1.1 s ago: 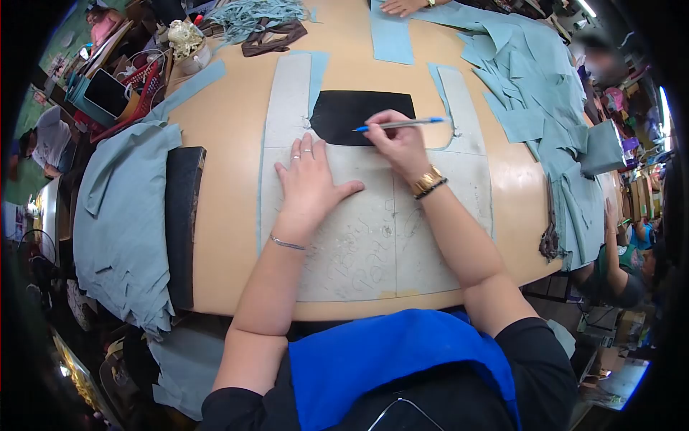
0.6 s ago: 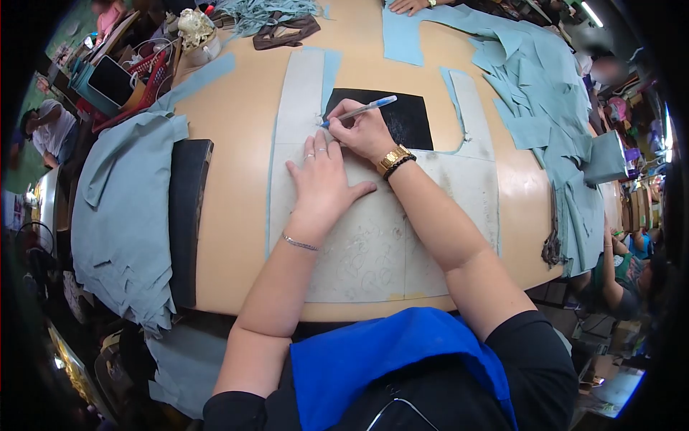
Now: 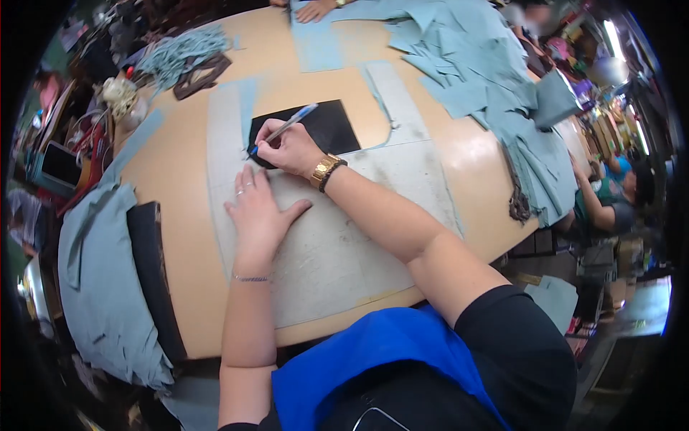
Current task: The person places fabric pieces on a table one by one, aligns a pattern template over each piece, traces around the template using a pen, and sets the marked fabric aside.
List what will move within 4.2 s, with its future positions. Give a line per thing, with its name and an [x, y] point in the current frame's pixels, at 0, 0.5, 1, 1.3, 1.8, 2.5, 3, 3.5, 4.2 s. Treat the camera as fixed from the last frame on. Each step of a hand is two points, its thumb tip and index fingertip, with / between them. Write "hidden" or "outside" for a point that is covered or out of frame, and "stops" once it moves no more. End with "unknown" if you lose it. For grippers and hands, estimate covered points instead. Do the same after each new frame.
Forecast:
blue ballpoint pen: [283, 128] [425, 120] [424, 121] [425, 121] [441, 121] [488, 195] [553, 189] [440, 180] outside
off-white pattern template: [334, 228] [345, 223] [346, 224] [346, 225] [347, 226] [366, 245] [494, 113] [491, 121] [491, 121]
light blue U-cut fabric piece: [249, 97] [249, 97] [249, 97] [249, 97] [249, 97] [249, 97] [337, 221] [159, 371] outside
right hand: [260, 147]/[263, 145] [402, 123]/[403, 124] [399, 125]/[403, 127] [401, 125]/[403, 128] [419, 116]/[416, 120] [466, 184]/[465, 172] [557, 169]/[568, 164] [425, 174]/[425, 156] outside

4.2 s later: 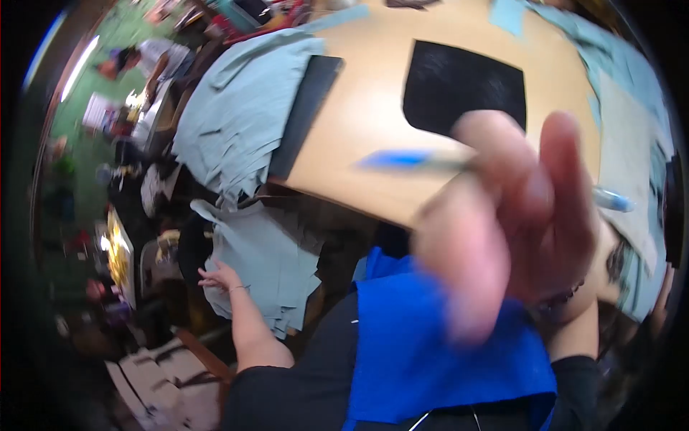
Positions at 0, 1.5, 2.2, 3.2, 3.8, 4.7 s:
blue ballpoint pen: [484, 175] [507, 202] [504, 203] [545, 153] [578, 148] [665, 185]
light blue U-cut fabric piece: [239, 108] [239, 108] [250, 93] [419, 65] [500, 127] [595, 190]
left hand: [214, 261]/[198, 272] outside [235, 98]/[228, 93] [503, 80]/[520, 45] [518, 133]/[513, 110] [417, 66]/[387, 77]
right hand: [518, 98]/[501, 173] [491, 181]/[484, 188] [486, 184]/[482, 189] [510, 139]/[549, 106] [570, 129]/[572, 113] [649, 170]/[644, 157]

